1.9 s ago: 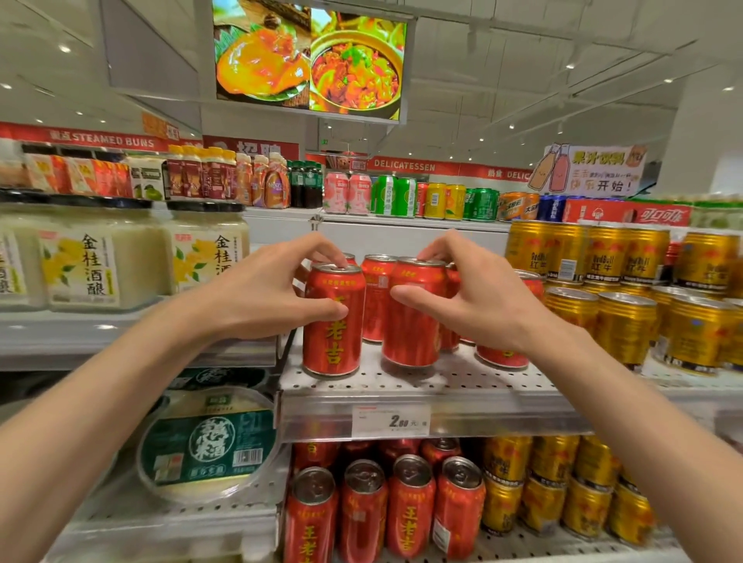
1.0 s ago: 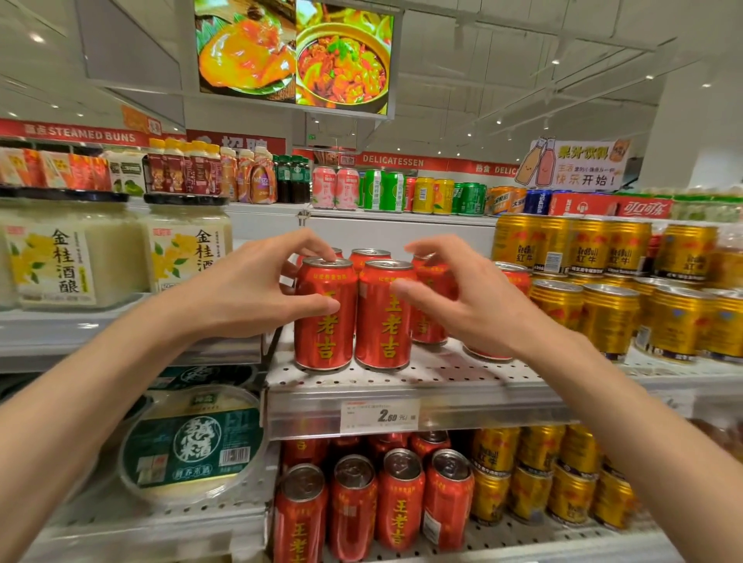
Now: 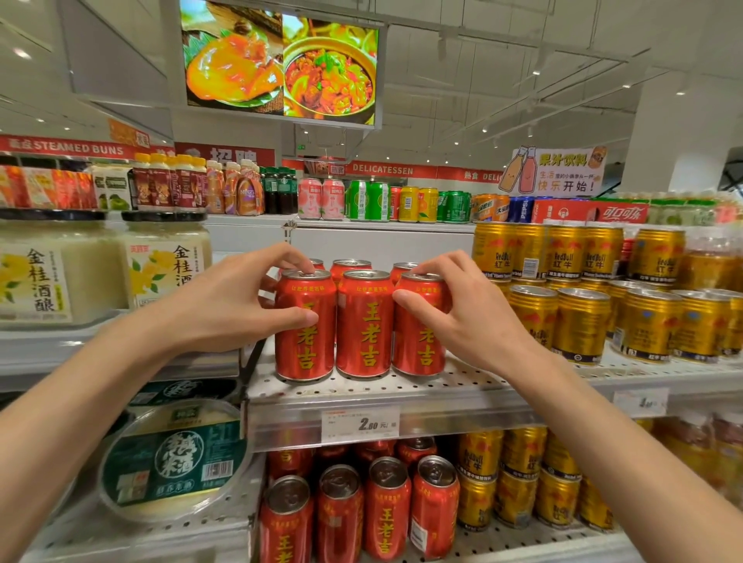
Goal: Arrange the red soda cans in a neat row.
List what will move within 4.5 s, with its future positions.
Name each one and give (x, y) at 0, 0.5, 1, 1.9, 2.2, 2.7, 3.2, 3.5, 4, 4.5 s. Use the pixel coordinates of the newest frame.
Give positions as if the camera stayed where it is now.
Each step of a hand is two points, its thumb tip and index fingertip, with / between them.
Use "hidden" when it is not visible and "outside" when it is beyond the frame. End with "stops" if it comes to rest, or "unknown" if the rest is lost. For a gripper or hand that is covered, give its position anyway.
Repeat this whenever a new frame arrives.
left hand: (321, 312)/(320, 269) (318, 280)/(320, 265) (327, 259)/(314, 248) (340, 261)/(337, 265) (324, 268)/(329, 257) (323, 268)/(330, 263) (326, 265)/(332, 262) (352, 257)/(342, 252) (393, 265)/(371, 267) (387, 265)/(370, 266)
right hand: (398, 292)/(412, 269) (373, 281)/(371, 278) (376, 281)/(373, 277) (377, 282)/(370, 275) (384, 250)/(377, 252) (339, 263)/(353, 263) (362, 241)/(363, 250) (402, 261)/(399, 262) (407, 260)/(403, 263) (404, 258)/(408, 264)

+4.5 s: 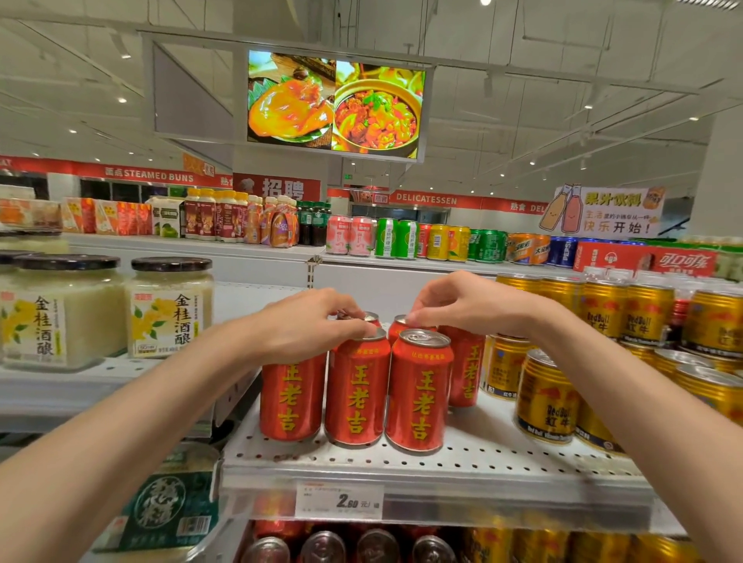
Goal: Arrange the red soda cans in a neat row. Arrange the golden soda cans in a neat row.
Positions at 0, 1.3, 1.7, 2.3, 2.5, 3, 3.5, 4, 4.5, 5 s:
red soda can: (463, 362) (477, 392) (475, 394) (480, 389) stops
golden Red Bull can: (601, 412) (601, 412) (601, 412) (601, 412) (601, 412) (601, 412) (601, 412) (601, 412) (613, 406) (616, 407)
left hand: (381, 324)/(369, 320) (370, 343)/(350, 326) (375, 371)/(355, 324) (375, 484)/(376, 430) (386, 555)/(386, 509) outside/(560, 548) (645, 550)/(637, 514) (625, 426)/(603, 387) (585, 390)/(558, 340) (614, 407)/(554, 357)
right hand: (405, 314)/(412, 319) (454, 372)/(443, 326) (453, 374)/(444, 322) (531, 472)/(531, 411) (547, 552)/(541, 508) outside outside (679, 418)/(669, 389) (628, 395)/(610, 373) (629, 407)/(609, 372)

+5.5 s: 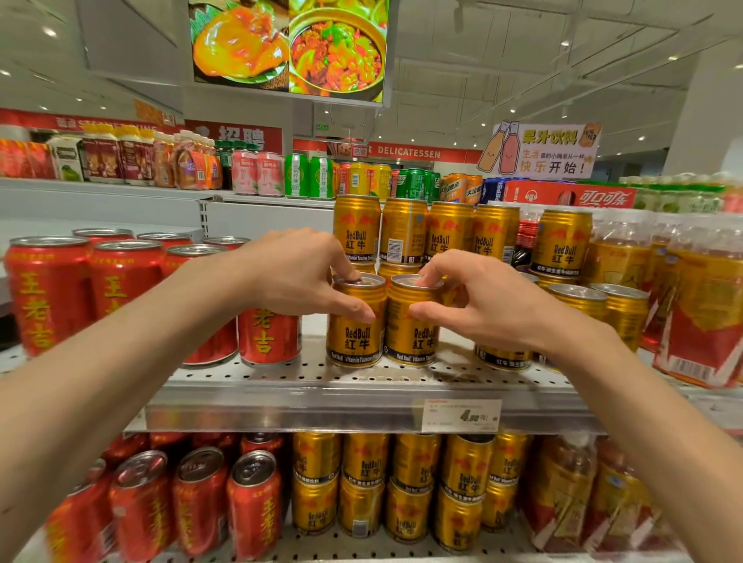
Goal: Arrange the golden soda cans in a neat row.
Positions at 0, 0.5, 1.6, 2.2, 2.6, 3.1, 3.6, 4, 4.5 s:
golden Red Bull can: (506, 326) (509, 321) (471, 321) (473, 321) (471, 322) (472, 323) (483, 323) stops
golden Red Bull can: (571, 323) (571, 323) (571, 323) (567, 327) (569, 328) (532, 328) stops
left hand: (383, 318)/(360, 276) (429, 308)/(392, 271) (447, 310)/(434, 270) (509, 314)/(494, 267) (504, 317)/(487, 280) (505, 317)/(487, 279) (550, 315)/(527, 276) (556, 321)/(529, 285) (559, 324)/(529, 286)
right hand: (409, 307)/(419, 287) (482, 290)/(483, 267) (459, 307)/(476, 294) (543, 296)/(535, 277) (562, 314)/(539, 275) (538, 301)/(520, 292) (599, 306)/(586, 273) (588, 314)/(588, 280) (596, 311)/(586, 289)

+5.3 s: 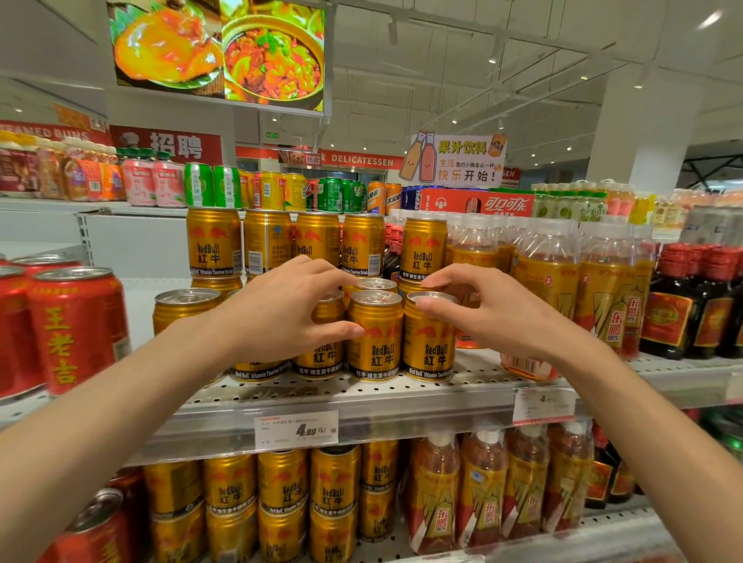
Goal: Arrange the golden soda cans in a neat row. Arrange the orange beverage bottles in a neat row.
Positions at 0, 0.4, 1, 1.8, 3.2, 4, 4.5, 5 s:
golden Red Bull can: (374, 310) (370, 306) (365, 257) (193, 251) (190, 254) (196, 251) stops
left hand: (369, 328)/(367, 276) (331, 323)/(317, 289) (320, 314)/(314, 278) (157, 298)/(159, 237) (172, 295)/(154, 203) (226, 532)/(231, 492) (495, 517)/(488, 489) (551, 447)/(546, 421)
right hand: (419, 298)/(419, 285) (346, 281)/(388, 292) (354, 223)/(378, 229) (139, 187)/(194, 209) (237, 326)/(256, 279) (393, 533)/(388, 519) (606, 511)/(591, 496) (670, 450)/(660, 435)

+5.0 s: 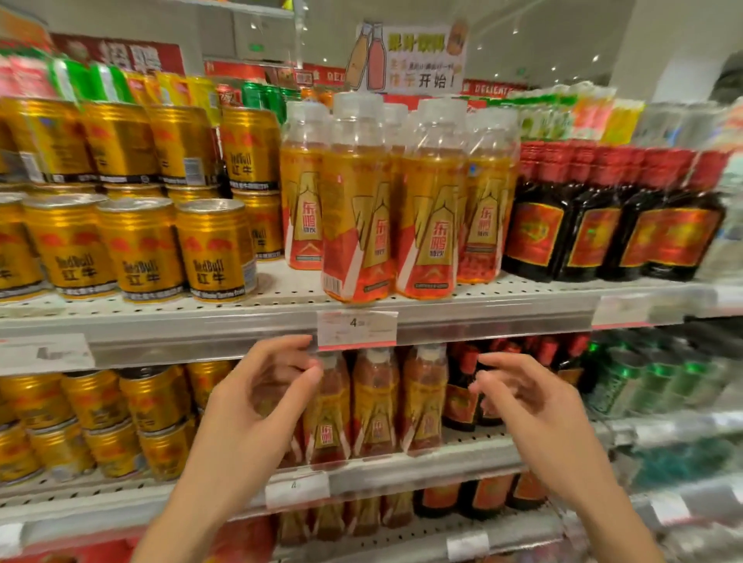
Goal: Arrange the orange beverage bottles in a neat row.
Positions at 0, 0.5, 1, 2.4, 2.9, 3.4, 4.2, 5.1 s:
orange beverage bottle: (358, 203) (358, 203) (346, 211) (313, 209) stops
orange beverage bottle: (432, 203) (432, 203) (429, 208) (431, 211) (431, 211) (431, 211) (381, 199) (383, 195)
orange beverage bottle: (395, 186) (395, 186) (395, 186) (375, 195) (368, 193) (425, 187) stops
left hand: (317, 372)/(319, 345) (373, 184)/(317, 75) (365, 157)/(345, 71) (331, 156)/(322, 81) (327, 156)/(322, 82) (328, 157)/(313, 64) (327, 163)/(304, 57) (371, 150)/(355, 52)
right hand: (482, 376)/(478, 361) (444, 113)/(467, 73) (416, 100)/(413, 116) (361, 127)/(389, 118) (365, 129)/(357, 107) (374, 86)/(386, 99) (375, 115)/(392, 79) (444, 142)/(453, 99)

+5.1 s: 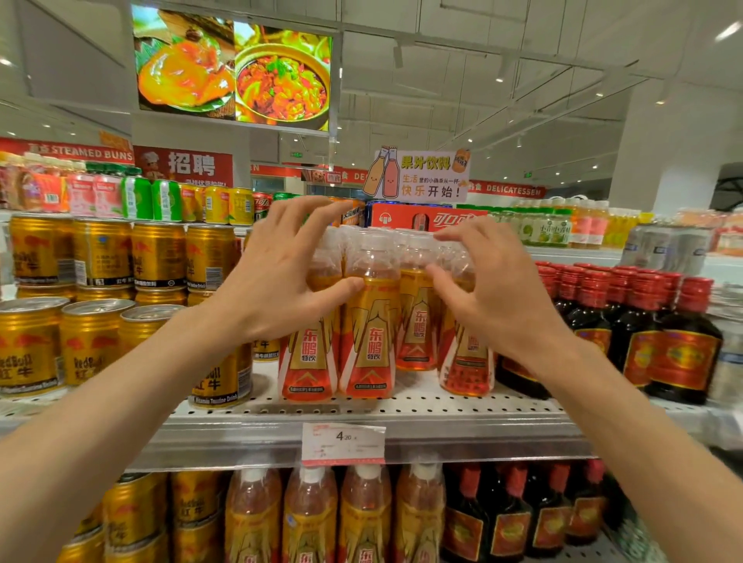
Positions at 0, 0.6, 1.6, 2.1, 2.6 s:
orange beverage bottle: (468, 319) (451, 319) (426, 317) stops
orange beverage bottle: (418, 303) (418, 303) (471, 309) (469, 309) (465, 312)
left hand: (361, 277)/(352, 200) (394, 276)/(384, 228) (363, 324)/(300, 244) (334, 341)/(277, 286) (336, 340)/(265, 282)
right hand: (429, 269)/(437, 233) (434, 264)/(447, 230) (419, 337)/(456, 296) (420, 344)/(457, 305) (418, 342)/(459, 303)

